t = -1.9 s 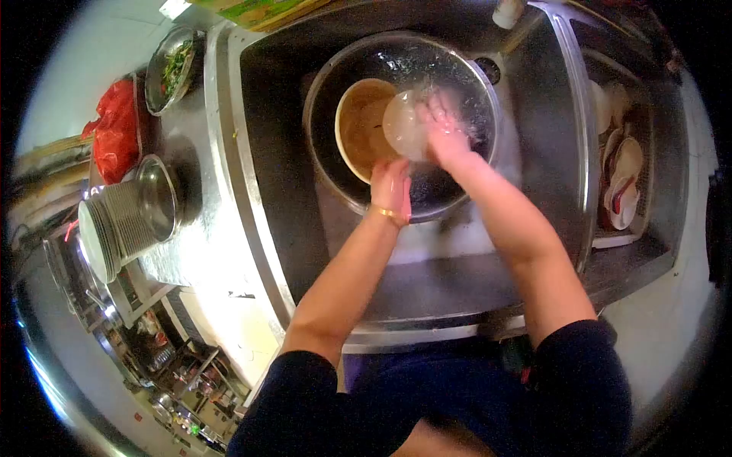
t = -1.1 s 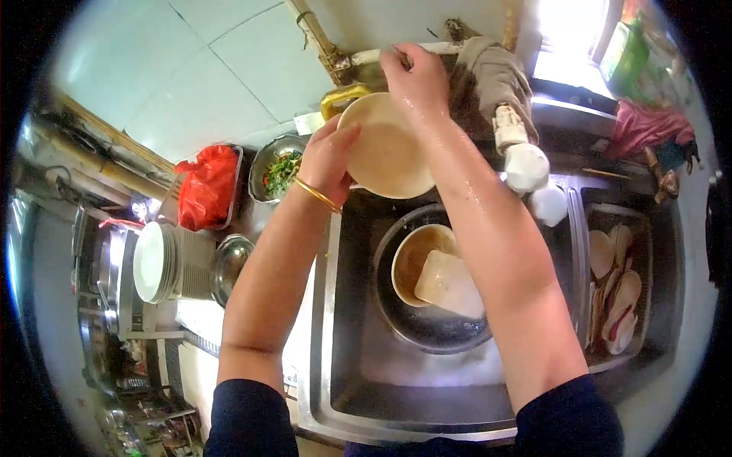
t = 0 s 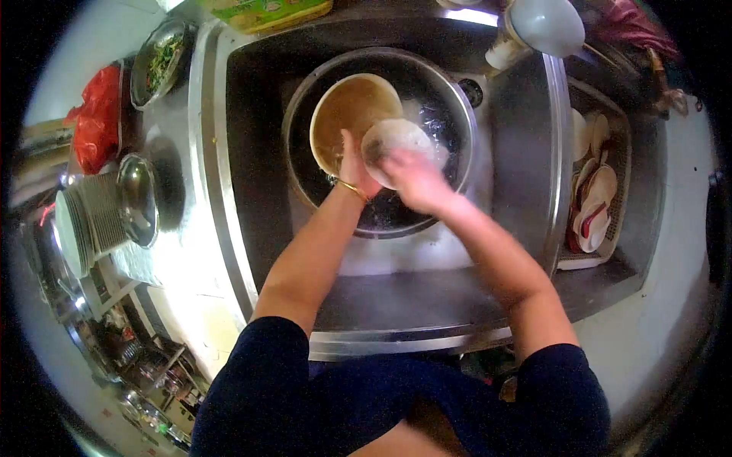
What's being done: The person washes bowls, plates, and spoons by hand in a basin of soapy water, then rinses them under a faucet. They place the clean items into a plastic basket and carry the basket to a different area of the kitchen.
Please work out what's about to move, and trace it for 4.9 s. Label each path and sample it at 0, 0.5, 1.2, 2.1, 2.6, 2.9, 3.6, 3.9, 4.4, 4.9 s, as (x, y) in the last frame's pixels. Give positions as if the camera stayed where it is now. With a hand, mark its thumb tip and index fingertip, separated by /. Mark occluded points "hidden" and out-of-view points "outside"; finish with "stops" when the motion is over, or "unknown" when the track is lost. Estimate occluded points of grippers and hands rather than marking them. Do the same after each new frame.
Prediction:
small white bowl: (397, 152) (386, 159) (372, 144) (384, 141) (380, 132) (369, 172) (364, 119) (436, 122) (604, 135) (604, 135)
rectangular cream plate: (389, 158) (389, 158) (389, 158) (389, 158) (389, 158) (389, 158) (389, 158) (389, 158) (395, 154) (362, 132)
gray dishcloth: (396, 160) (403, 126) (417, 137) (420, 171) (408, 180) (427, 156) (402, 180) (452, 201) (439, 156) (388, 132)
left hand: (341, 129)/(386, 123) (365, 133)/(386, 125) (361, 137)/(375, 130) (387, 161)/(385, 146) (387, 156)/(380, 144) (370, 177)/(365, 164) (356, 117)/(359, 114) (403, 167)/(398, 136) (373, 120)/(371, 126) (325, 124)/(362, 123)
right hand: (400, 175)/(390, 166) (388, 131)/(390, 106) (398, 138)/(404, 120) (413, 155)/(409, 156) (404, 153)/(400, 157) (413, 154)/(425, 146) (397, 153)/(391, 151) (482, 169)/(474, 162) (435, 172)/(440, 156) (373, 141)/(377, 136)

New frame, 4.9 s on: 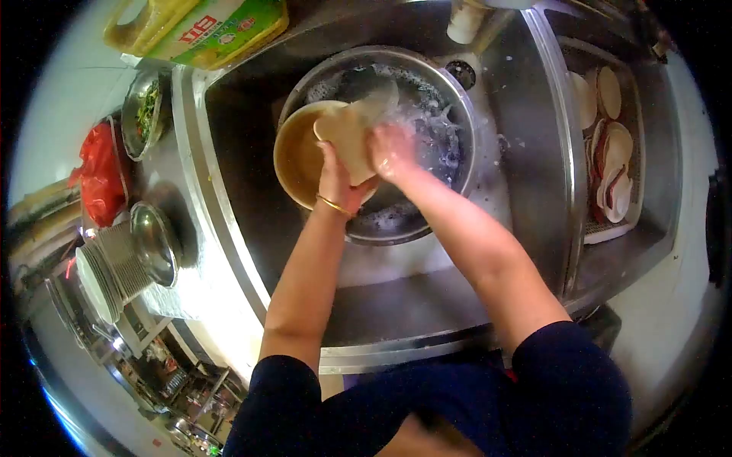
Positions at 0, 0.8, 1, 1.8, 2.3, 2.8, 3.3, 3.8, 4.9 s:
large bowl with tan interior: (318, 155) (318, 155) (318, 155) (318, 155) (318, 155) (354, 161) (346, 134) (363, 126) (333, 163)
rectangular cream plate: (355, 139) (360, 159) (395, 188) (383, 152) (605, 172) (613, 161) stops
gray dishcloth: (387, 131) (406, 151) (403, 104) (386, 193) (441, 147) (441, 147) (369, 111) (397, 132) (405, 127)
left hand: (314, 140)/(354, 130) (329, 171)/(335, 154) (358, 174)/(370, 169) (351, 167)/(365, 155) (460, 266)/(488, 251) (346, 197)/(358, 188) (340, 160)/(323, 150) (323, 118)/(345, 117) (312, 164)/(315, 155)
right hand: (371, 145)/(375, 139) (428, 158)/(418, 146) (411, 107)/(407, 88) (411, 218)/(405, 209) (614, 204)/(615, 181) (538, 165)/(542, 136) (364, 123)/(366, 93) (407, 151)/(389, 132) (404, 131)/(404, 118)

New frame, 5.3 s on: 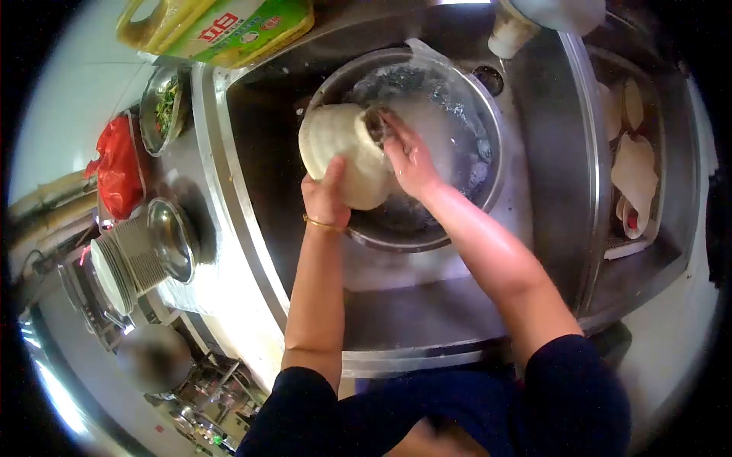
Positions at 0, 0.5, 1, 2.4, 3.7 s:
large bowl with tan interior: (347, 154) (395, 154) (417, 77) (433, 100) (147, 272)
left hand: (338, 158)/(335, 147) (389, 193)/(387, 180) (356, 114)/(375, 117) (341, 84)/(402, 69) (157, 323)/(156, 299)
right hand: (386, 146)/(380, 124) (447, 131)/(439, 122) outside (443, 125)/(514, 58) (426, 169)/(419, 129)

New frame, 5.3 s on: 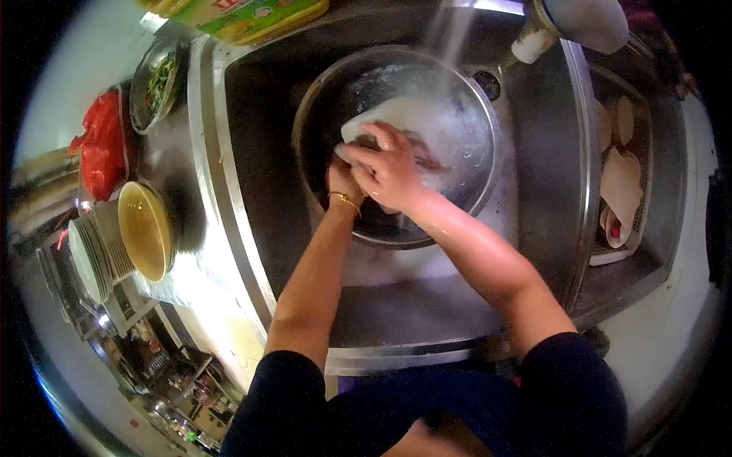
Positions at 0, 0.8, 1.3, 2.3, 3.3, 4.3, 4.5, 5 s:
gray dishcloth: (383, 149) hidden hidden hidden hidden (387, 176) (342, 140) (431, 173)
square white plate: (392, 137) (402, 169) (455, 176) (392, 144) (226, 250) (204, 279) stops
square white plate: hidden (353, 167) (353, 167) hidden hidden (370, 162) (370, 171) (373, 159)
left hand: (353, 154)/(355, 150) (386, 152)/(392, 147) (413, 162)/(401, 146) (342, 151)/(368, 144) (221, 336)/(208, 319) (328, 151)/(367, 138) (330, 159)/(367, 145) (317, 164)/(356, 152)
right hand: (360, 166)/(351, 148) (430, 172)/(426, 167) (461, 212)/(457, 198) (398, 163)/(392, 144) (428, 198)/(413, 188) (374, 166)/(373, 144) (348, 133)/(346, 108) (441, 184)/(429, 173)

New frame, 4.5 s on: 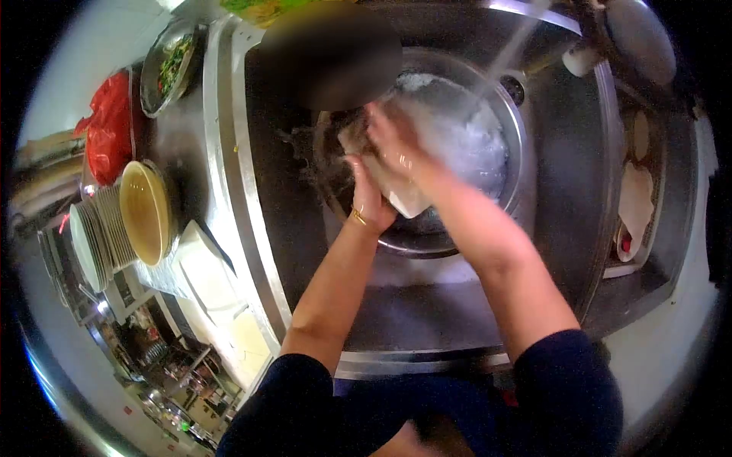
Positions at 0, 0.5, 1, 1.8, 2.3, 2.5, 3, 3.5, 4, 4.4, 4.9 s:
gray dishcloth: (364, 135) (456, 175) (446, 135) hidden hidden hidden hidden hidden hidden hidden hidden
square white plate: (208, 270) (208, 270) (208, 270) (208, 270) (208, 270) (208, 270) (208, 270) (208, 270) (199, 287) (309, 392) (241, 326)
square white plate: (391, 169) (396, 156) (402, 146) (400, 162) (349, 139) (327, 210) (194, 374) (203, 284) (193, 288) (288, 390) (244, 347)
left hand: (352, 153)/(389, 141) (338, 158)/(379, 148) (368, 154)/(378, 148) (369, 146)/(400, 139) (284, 163)/(318, 134) (253, 305)/(267, 230) (239, 419)/(216, 421) (197, 310)/(189, 309) (208, 335)/(217, 321) (236, 437)/(207, 434) (188, 393)/(174, 346)
right hand: (371, 129)/(369, 103) (465, 187)/(454, 175) (455, 144)/(449, 130) (417, 127)/(404, 109) (510, 179)/(498, 174) unknown

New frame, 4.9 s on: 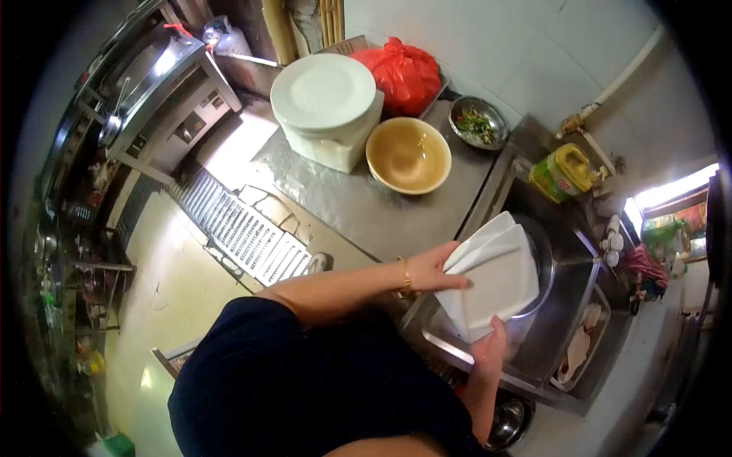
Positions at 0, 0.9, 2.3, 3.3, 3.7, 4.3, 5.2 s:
square white plate: (485, 275) (409, 176) (432, 144) (373, 134) hidden hidden hidden
square white plate: (495, 283) (416, 172) (436, 143) (378, 132) hidden hidden hidden
stack of round white plates: (323, 93) (319, 89) (312, 73) (321, 63) (339, 60) (333, 82) (486, 340)
left hand: (465, 287)/(471, 255) (290, 80)/(304, 86) (280, 86)/(300, 94) (284, 83)/(303, 91) (303, 75)/(319, 82) (283, 66)/(308, 77) (481, 368)/(522, 356)
right hand: (495, 316)/(490, 303) (416, 193)/(421, 189) (449, 143)/(458, 137) (385, 119)/(400, 130) (389, 102)/(380, 102) (384, 99)/(387, 103) (463, 444)/(467, 441)

